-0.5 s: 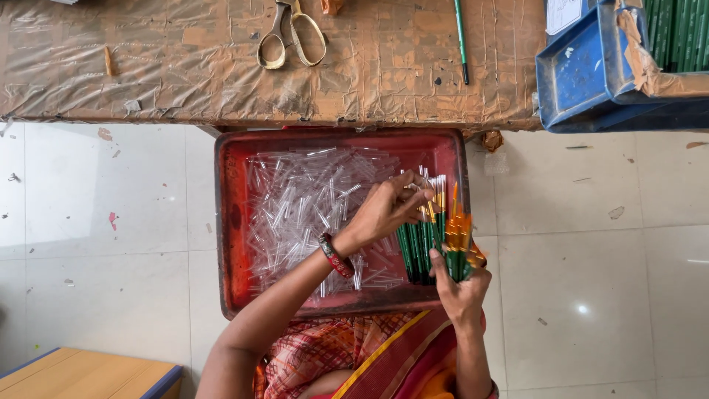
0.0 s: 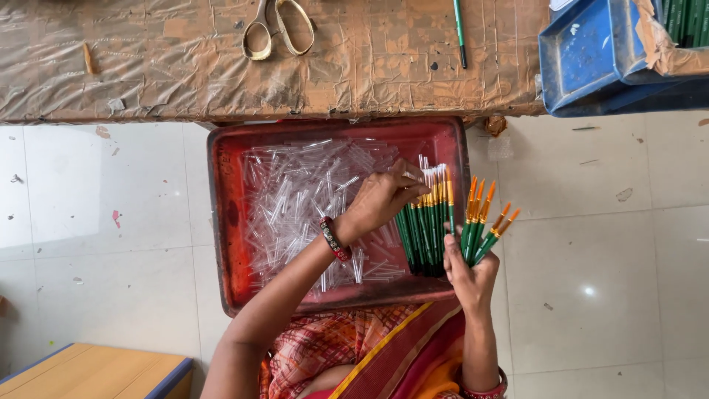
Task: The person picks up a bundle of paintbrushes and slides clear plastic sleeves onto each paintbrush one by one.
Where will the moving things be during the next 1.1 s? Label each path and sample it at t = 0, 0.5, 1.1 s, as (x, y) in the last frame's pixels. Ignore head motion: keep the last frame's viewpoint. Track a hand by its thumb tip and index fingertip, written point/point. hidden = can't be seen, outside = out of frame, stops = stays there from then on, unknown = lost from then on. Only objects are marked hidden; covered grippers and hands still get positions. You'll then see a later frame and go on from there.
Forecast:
left hand: (418, 189)/(414, 164) (406, 161)/(421, 164) (383, 203)/(379, 196)
right hand: (449, 237)/(447, 231) (440, 253)/(438, 245) (449, 229)/(454, 225)

